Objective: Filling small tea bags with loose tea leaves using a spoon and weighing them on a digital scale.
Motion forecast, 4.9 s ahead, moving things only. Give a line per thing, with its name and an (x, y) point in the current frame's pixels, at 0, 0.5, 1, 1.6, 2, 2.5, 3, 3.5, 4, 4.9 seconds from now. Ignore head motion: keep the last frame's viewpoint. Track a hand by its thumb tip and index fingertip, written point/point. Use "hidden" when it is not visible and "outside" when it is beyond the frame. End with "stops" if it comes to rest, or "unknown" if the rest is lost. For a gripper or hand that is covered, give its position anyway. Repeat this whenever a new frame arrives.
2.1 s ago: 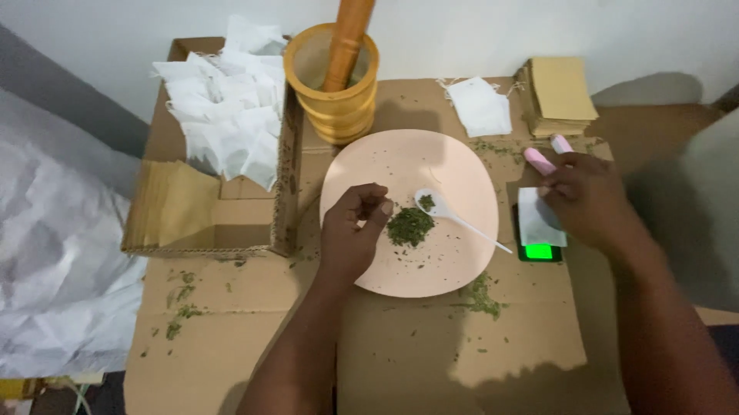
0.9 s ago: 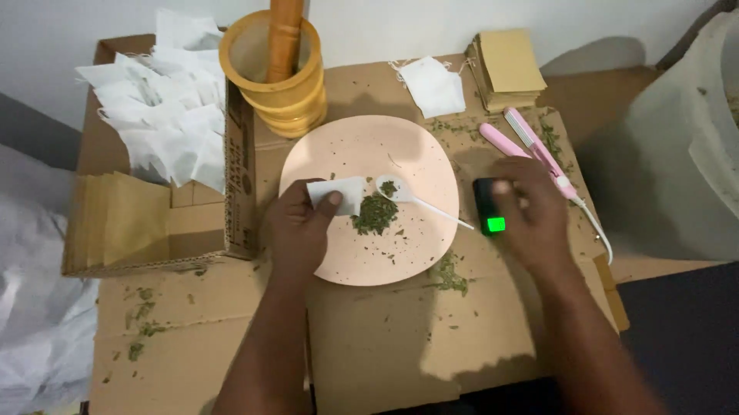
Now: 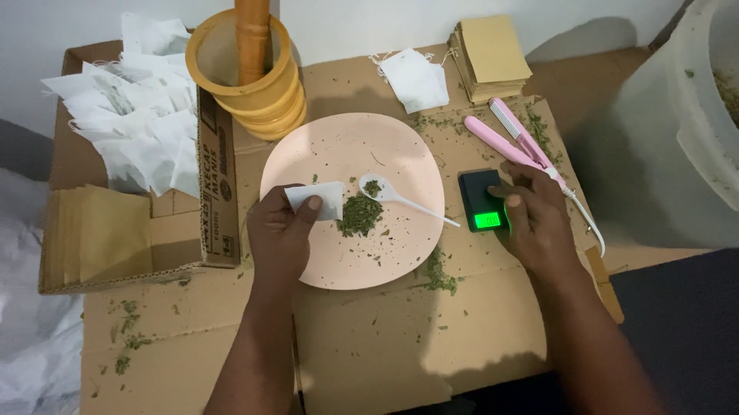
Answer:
white tea bag with tea leaves: (318, 201) (318, 201) (312, 198) (312, 200) (314, 200) (316, 201) (316, 202) (327, 206) (326, 208) (489, 179)
left hand: (312, 197)/(309, 195) (312, 199)/(309, 196) (308, 200)/(301, 198) (306, 197)/(303, 193) (306, 201)/(302, 197) (310, 199)/(308, 195) (307, 199)/(306, 195) (322, 204)/(322, 201) (325, 204)/(324, 203) (327, 204)/(327, 198)
right hand: (516, 192)/(489, 190) (518, 191)/(491, 191) (517, 194)/(493, 192) (529, 199)/(494, 188) (517, 208)/(513, 180) (512, 212)/(509, 180) (510, 216)/(507, 182) (483, 203)/(489, 187) (348, 215)/(354, 171) (505, 192)/(521, 150)

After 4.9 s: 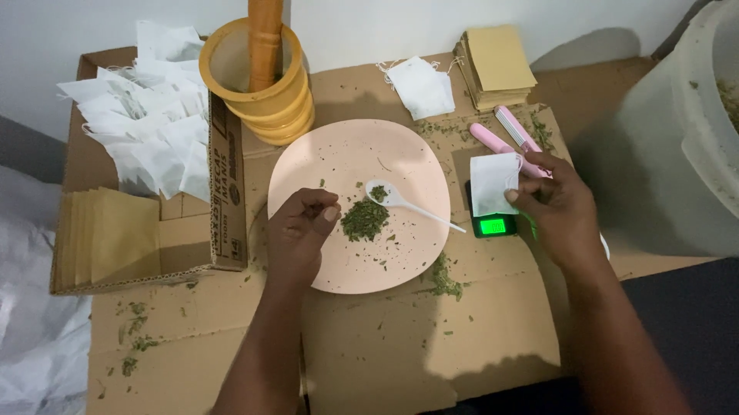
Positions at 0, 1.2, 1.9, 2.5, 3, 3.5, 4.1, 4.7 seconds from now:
white tea bag with tea leaves: (494, 184) (491, 187) (491, 187) (491, 187) (491, 187) (491, 187) (490, 190) (483, 173)
right hand: (509, 197)/(525, 156) (535, 184)/(534, 169) (540, 182)/(537, 169) (538, 184)/(536, 168) (539, 183)/(538, 167) (537, 164)/(535, 157) (492, 163)/(479, 157) (492, 158)/(476, 140)

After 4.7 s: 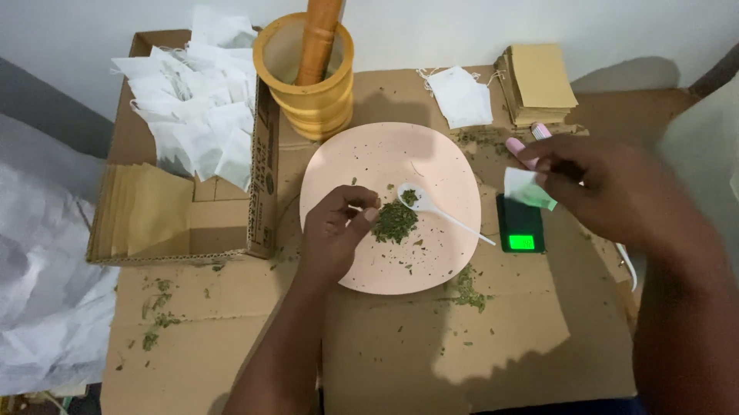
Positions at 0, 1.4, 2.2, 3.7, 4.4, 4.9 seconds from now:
white tea bag with tea leaves: (529, 188) (353, 194) (370, 204) (388, 198) stops
white plastic spoon: (438, 211) (422, 206) (414, 195) (424, 196) stops
left hand: (373, 210)/(374, 202) (335, 189)/(342, 186) (352, 202)/(360, 198) (362, 208)/(360, 185) stops
right hand: (541, 174)/(523, 155) (441, 218)/(440, 208) (428, 196)/(435, 198) (427, 200)/(429, 193) (427, 199)/(427, 191) (434, 200)/(432, 191)

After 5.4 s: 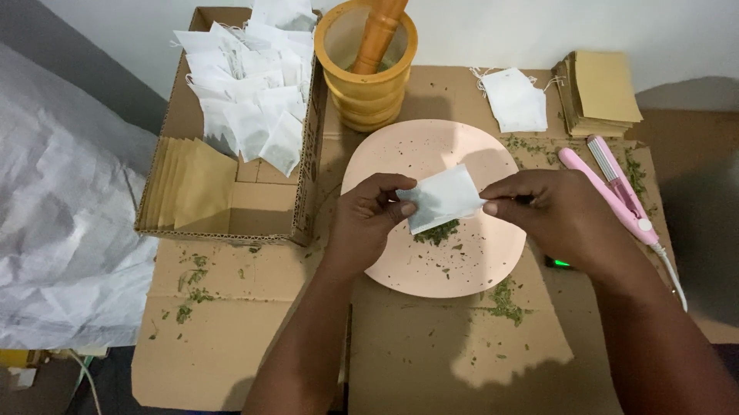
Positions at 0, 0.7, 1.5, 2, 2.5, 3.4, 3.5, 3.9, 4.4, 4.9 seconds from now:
white tea bag with tea leaves: (441, 198) (441, 201) (445, 198) (443, 196) (443, 198) (426, 186) (425, 183) (401, 168) (380, 170) (396, 191)
white plastic spoon: (482, 202) (481, 204) (482, 203) (485, 201) (482, 204) (496, 188) (501, 186) (509, 185) (493, 198) (484, 206)
left hand: (412, 207)/(410, 186) (413, 208)/(412, 190) (421, 217)/(419, 189) (417, 213)/(416, 188) (420, 217)/(418, 187) (407, 207)/(401, 176) (405, 205)/(396, 176) (398, 200)/(370, 148) (383, 182)/(373, 159) (381, 180)/(384, 180)
right hand: (489, 206)/(482, 194) (485, 209)/(475, 204) (487, 207)/(486, 198) (495, 205)/(489, 193) (488, 208)/(483, 199) (512, 197)/(506, 182) (518, 193)/(511, 181) (528, 195)/(524, 179) (508, 208)/(504, 199) (467, 209)/(476, 187)

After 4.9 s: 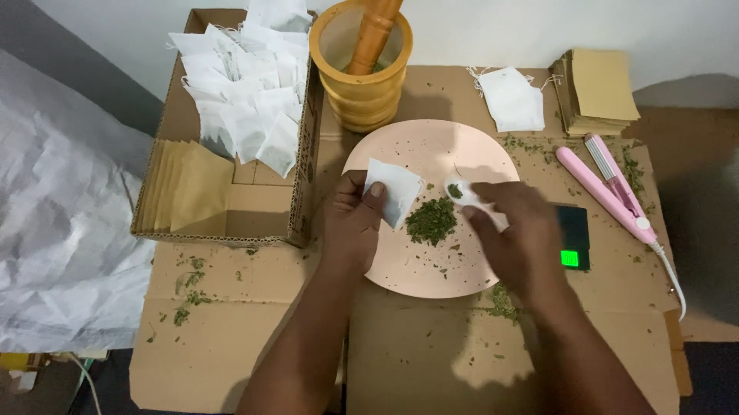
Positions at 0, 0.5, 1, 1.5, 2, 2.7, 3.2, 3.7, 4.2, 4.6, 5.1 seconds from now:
white tea bag with tea leaves: (393, 191) (416, 189) (416, 198) (411, 198) (403, 197) (398, 199) stops
left hand: (377, 181)/(380, 180) (399, 183)/(407, 174) (409, 192)/(410, 187) (400, 189)/(402, 183) (395, 189)/(390, 182) (386, 189)/(383, 183) stops
right hand: (463, 209)/(472, 187) (441, 192)/(438, 184) (448, 196)/(441, 186) (515, 207)/(510, 195) (612, 237)/(600, 216) (602, 235)/(579, 225) (616, 234)/(580, 225) (616, 234)/(577, 224) (629, 236)/(625, 216) (600, 254)/(615, 216) (599, 253)/(608, 209)

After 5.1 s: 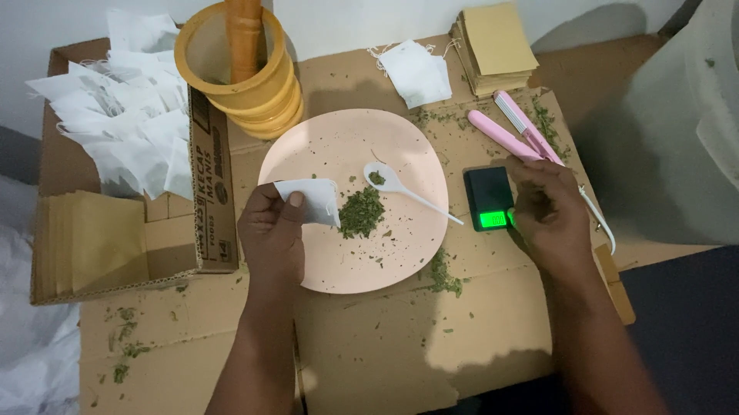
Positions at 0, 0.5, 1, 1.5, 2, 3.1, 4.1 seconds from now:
white tea bag with tea leaves: (311, 202) (312, 201) (321, 205) (329, 204) (428, 184) (492, 176) (493, 176)
left hand: (295, 194)/(293, 189) (296, 193)/(294, 188) (304, 199)/(302, 196) (315, 198)/(317, 194) (323, 202)/(324, 190) stops
right hand: (516, 208)/(512, 164) (527, 198)/(532, 162) (380, 229)/(388, 190) (355, 212)/(355, 178) (446, 192)/(458, 145) (512, 179)/(522, 150) (550, 167)/(545, 157)

